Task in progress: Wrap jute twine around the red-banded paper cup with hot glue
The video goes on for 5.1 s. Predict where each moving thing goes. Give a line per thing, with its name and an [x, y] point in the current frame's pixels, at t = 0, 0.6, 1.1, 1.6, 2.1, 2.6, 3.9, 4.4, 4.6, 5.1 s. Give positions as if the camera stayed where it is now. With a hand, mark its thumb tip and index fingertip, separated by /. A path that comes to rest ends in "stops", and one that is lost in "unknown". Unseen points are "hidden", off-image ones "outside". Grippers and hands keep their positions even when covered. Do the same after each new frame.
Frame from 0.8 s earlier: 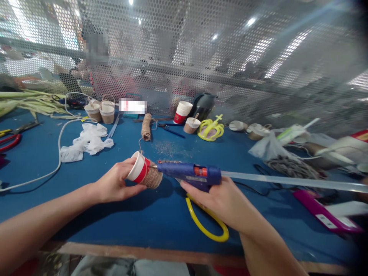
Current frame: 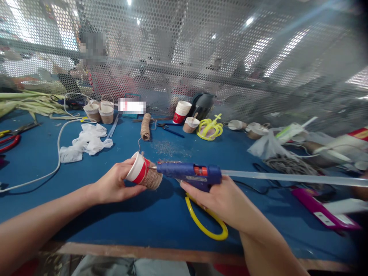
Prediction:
red-banded paper cup partly wrapped in twine: [144, 172] [142, 169] [142, 169] [146, 174] [146, 174] [144, 169] [151, 186] [148, 182] [149, 184] [151, 188]
blue hot glue gun: [192, 172] [186, 179] [185, 182] [192, 168] [193, 168] [193, 150] [183, 148] stops
strand of jute twine: [139, 144] [139, 144] [139, 144] [139, 144] [139, 144] [139, 144] [155, 158] [164, 159] [165, 160] [161, 164]
left hand: [144, 188]/[149, 184] [145, 185]/[150, 177] [146, 184]/[149, 177] [144, 190]/[147, 189] [144, 190]/[147, 189] [145, 182]/[145, 180] [150, 202]/[151, 202] [152, 199]/[152, 191] [152, 200]/[154, 192] [149, 206]/[148, 204]
right hand: [183, 180]/[185, 189] [182, 185]/[176, 188] [182, 188]/[174, 191] [182, 178]/[183, 185] [182, 180]/[188, 190] [186, 164]/[188, 168] [154, 153]/[155, 154] [169, 148]/[168, 152] [168, 149]/[168, 152] [161, 156]/[161, 159]

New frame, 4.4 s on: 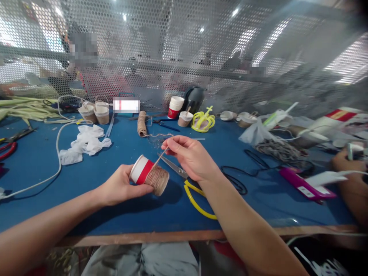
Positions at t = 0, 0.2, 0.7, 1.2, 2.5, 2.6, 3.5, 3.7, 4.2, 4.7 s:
red-banded paper cup partly wrapped in twine: [149, 175] [150, 176] [152, 179] [152, 180] [155, 139] [156, 138] [153, 141] [152, 142] [143, 151] [147, 163]
strand of jute twine: [163, 153] [163, 153] [160, 158] [156, 161] [146, 150] stops
left hand: [154, 189]/[154, 183] [154, 189]/[155, 183] [152, 195]/[151, 194] [151, 196]/[150, 196] [129, 145]/[125, 147] [130, 146]/[124, 148] [130, 150]/[124, 153] [127, 145]/[119, 147] [145, 160]/[145, 150] [148, 173]/[147, 163]
right hand: [166, 141]/[165, 145] [166, 142]/[165, 145] [160, 149]/[159, 152] [155, 156]/[154, 159] [170, 135]/[152, 146] [171, 135]/[153, 146] [163, 142]/[158, 140] [157, 153]/[161, 138] [151, 161]/[150, 143] [151, 151]/[152, 153]

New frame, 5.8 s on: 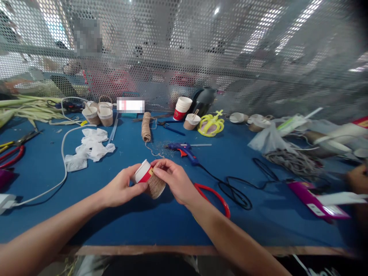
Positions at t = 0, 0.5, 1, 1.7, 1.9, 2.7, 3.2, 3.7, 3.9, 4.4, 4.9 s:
red-banded paper cup partly wrapped in twine: [150, 179] [151, 184] [152, 192] [153, 180] [155, 176] [171, 201] [163, 180] [154, 164] [153, 164] [148, 162] [147, 162]
blue hot glue gun: [183, 149] [183, 149] [183, 149] [183, 149] [183, 149] [183, 149] [183, 149] [183, 148] [183, 147] [183, 159] [178, 167]
strand of jute twine: [152, 154] [153, 153] [151, 158] [151, 154] [151, 154] [146, 167] [143, 146] [129, 155] stops
left hand: [148, 182]/[151, 176] [151, 187]/[152, 181] [158, 183]/[151, 189] [157, 188]/[156, 174] [158, 183]/[157, 169] [170, 215]/[174, 207] [160, 193]/[159, 185] [153, 174]/[152, 169] [154, 174]/[152, 170] [150, 170]/[149, 165] [150, 170]/[148, 165]
right hand: [154, 169]/[155, 169] [153, 170]/[156, 170] [151, 171]/[151, 168] [182, 150]/[184, 153] [185, 153]/[186, 150] [134, 141]/[130, 155] [133, 163]/[130, 167] [187, 156]/[189, 156] [188, 154]/[188, 149] [178, 167]/[177, 171] [176, 171]/[173, 172]

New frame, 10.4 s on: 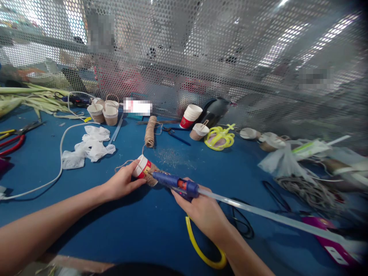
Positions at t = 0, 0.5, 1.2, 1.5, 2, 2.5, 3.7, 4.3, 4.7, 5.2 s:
blue hot glue gun: [177, 184] [174, 189] [178, 180] [179, 176] [179, 176] [176, 185] [179, 170] [187, 153] stops
strand of jute twine: [123, 163] [123, 163] [123, 163] [123, 163] [123, 163] [123, 163] [123, 163] [123, 163] [123, 163] [152, 156]
right hand: [176, 189]/[171, 190] [175, 192]/[175, 197] [178, 185]/[173, 185] [177, 181]/[172, 180] [177, 181]/[172, 180] [176, 189]/[172, 190] [175, 177]/[175, 182] [183, 154]/[187, 162] [150, 169]/[152, 159] [154, 161]/[155, 163]

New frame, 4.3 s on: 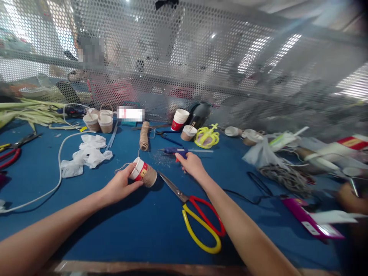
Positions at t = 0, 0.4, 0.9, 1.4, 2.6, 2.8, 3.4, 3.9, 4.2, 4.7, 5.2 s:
red-banded paper cup partly wrapped in twine: [143, 172] [144, 173] [146, 176] [149, 180] [150, 182] [150, 182] [147, 173] [146, 174] [146, 175] [149, 187] [150, 194]
strand of jute twine: [123, 166] [123, 166] [148, 155] [155, 161] [154, 160] [154, 160] [155, 161] [155, 161] [155, 161] [158, 165] [159, 168]
left hand: [143, 181]/[143, 167] [144, 182]/[144, 171] [147, 184]/[147, 171] [147, 190]/[145, 182] [148, 193]/[147, 184] [148, 192]/[147, 182] [145, 184]/[147, 175] [146, 181]/[147, 180] [146, 181]/[147, 181] [145, 196]/[150, 193] [145, 202]/[148, 203]
right hand: [176, 154]/[180, 161] [146, 168]/[148, 159] [149, 160]/[151, 162] [155, 160]/[158, 163] [153, 165]/[156, 170] [152, 163]/[155, 169] [153, 178]/[152, 168] [152, 181]/[152, 170] [152, 182]/[152, 171] [156, 175]/[152, 173] [155, 175]/[156, 180]

